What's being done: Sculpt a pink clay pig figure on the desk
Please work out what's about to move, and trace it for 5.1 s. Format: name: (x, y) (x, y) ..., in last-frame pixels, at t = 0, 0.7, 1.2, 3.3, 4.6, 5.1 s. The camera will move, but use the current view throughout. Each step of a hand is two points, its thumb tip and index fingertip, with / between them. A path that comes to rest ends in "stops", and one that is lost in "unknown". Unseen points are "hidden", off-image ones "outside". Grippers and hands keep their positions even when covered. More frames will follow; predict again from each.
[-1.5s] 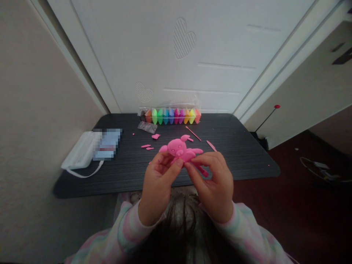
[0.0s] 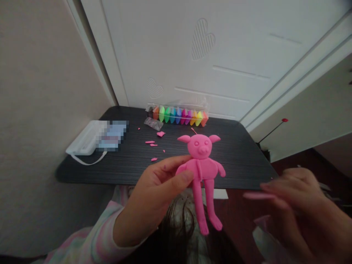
pink clay pig figure: (202, 169) (204, 171) (198, 167) (203, 177) (201, 177) (199, 176)
pink plastic clay knife: (222, 162) (233, 190) (231, 191) (267, 142) hidden (232, 180)
left hand: (195, 168)/(207, 159) (196, 181)/(201, 157) (191, 176)/(194, 158) (195, 178)/(199, 168) (196, 182)/(200, 170) (197, 182)/(201, 169)

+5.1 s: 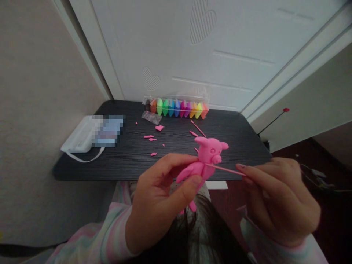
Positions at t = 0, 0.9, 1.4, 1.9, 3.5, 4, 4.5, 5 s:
pink clay pig figure: (201, 171) (199, 165) (186, 147) (187, 146) (205, 164) (207, 171) (201, 163) (194, 154)
pink plastic clay knife: (237, 173) (242, 169) (225, 172) (211, 174) (246, 187) (247, 188) (240, 186) (234, 180)
left hand: (199, 177)/(203, 164) (194, 169)/(195, 155) (182, 154)/(176, 139) (184, 155)/(177, 142) (198, 165)/(201, 153) (199, 173)/(203, 160) (199, 167)/(196, 152) (194, 158)/(192, 147)

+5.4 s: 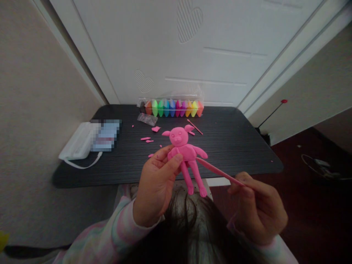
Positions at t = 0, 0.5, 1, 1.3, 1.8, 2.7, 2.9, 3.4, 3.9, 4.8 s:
pink clay pig figure: (185, 153) (184, 155) (183, 157) (181, 152) (182, 154) (183, 153) (181, 153) (189, 158) (185, 159) (174, 152)
pink plastic clay knife: (228, 177) (232, 174) (232, 173) (230, 172) (231, 171) (220, 155) (218, 156) (219, 153) stops
left hand: (183, 154)/(183, 146) (177, 153)/(182, 150) (177, 151)/(182, 151) (171, 148)/(179, 149) (178, 152)/(180, 148) (180, 156)/(179, 147) (178, 156)/(178, 147) (187, 161)/(188, 151) (185, 159)/(186, 153) (154, 151)/(153, 148)
right hand: (243, 191)/(238, 186) (246, 189)/(243, 183) (246, 187)/(245, 180) (243, 186)/(243, 179) (242, 183)/(240, 177) (224, 159)/(223, 160) (222, 158)/(223, 159) (199, 164)/(195, 152) (190, 161)/(187, 158) (176, 149)/(178, 149)

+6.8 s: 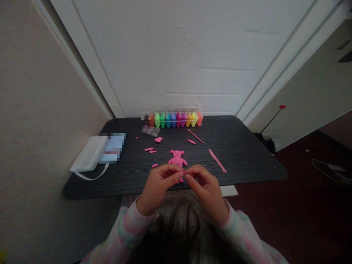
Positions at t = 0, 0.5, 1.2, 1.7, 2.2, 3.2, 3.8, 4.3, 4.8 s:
pink plastic clay knife: (218, 161) (218, 161) (218, 161) (218, 161) (218, 161) (218, 161) (218, 161) (218, 161) (211, 155)
small pink clay strip: (184, 172) (183, 173) (184, 173) (183, 175) (185, 178) hidden (201, 159) (197, 161) (197, 161)
left hand: (182, 175)/(182, 173) (183, 174)/(185, 170) (185, 175)/(189, 175) (186, 177)/(188, 177) (184, 178)/(187, 181) (160, 204)/(165, 198) unknown
right hand: (186, 177)/(185, 178) (186, 177)/(182, 175) (188, 177)/(187, 172) (186, 180)/(184, 174) (185, 180)/(185, 173) (199, 160)/(197, 157) (202, 158)/(199, 156) (201, 159)/(200, 156) (210, 154)/(209, 156)

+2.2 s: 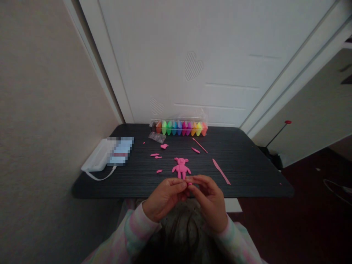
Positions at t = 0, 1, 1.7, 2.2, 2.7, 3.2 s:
pink plastic clay knife: (222, 172) (222, 172) (222, 172) (222, 172) (216, 164) (219, 164)
small pink clay strip: (190, 184) hidden (205, 168) (201, 169) stops
left hand: (189, 185)/(191, 187) (166, 207)/(171, 202) unknown
right hand: (190, 187)/(190, 180) (203, 169)/(201, 165) (206, 167)/(203, 165) (205, 168)/(205, 165) (214, 163)/(213, 165) (217, 163)/(215, 162)

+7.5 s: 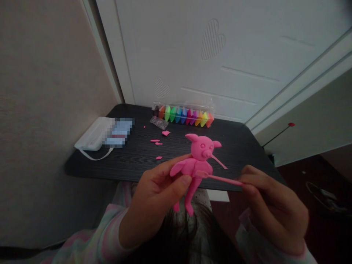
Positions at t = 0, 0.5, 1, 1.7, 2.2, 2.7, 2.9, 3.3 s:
pink clay pig figure: (196, 169) (196, 168) (184, 151) (186, 152) (188, 154) (186, 158) stops
thin pink sculpting tool: hidden (222, 178) (212, 187) (196, 176) (194, 174) (190, 178) stops
left hand: (191, 177)/(197, 160) (192, 176)/(199, 162) (183, 156)/(183, 148) (182, 164)/(177, 147) (184, 167)/(180, 148) (181, 163)/(177, 153) stops

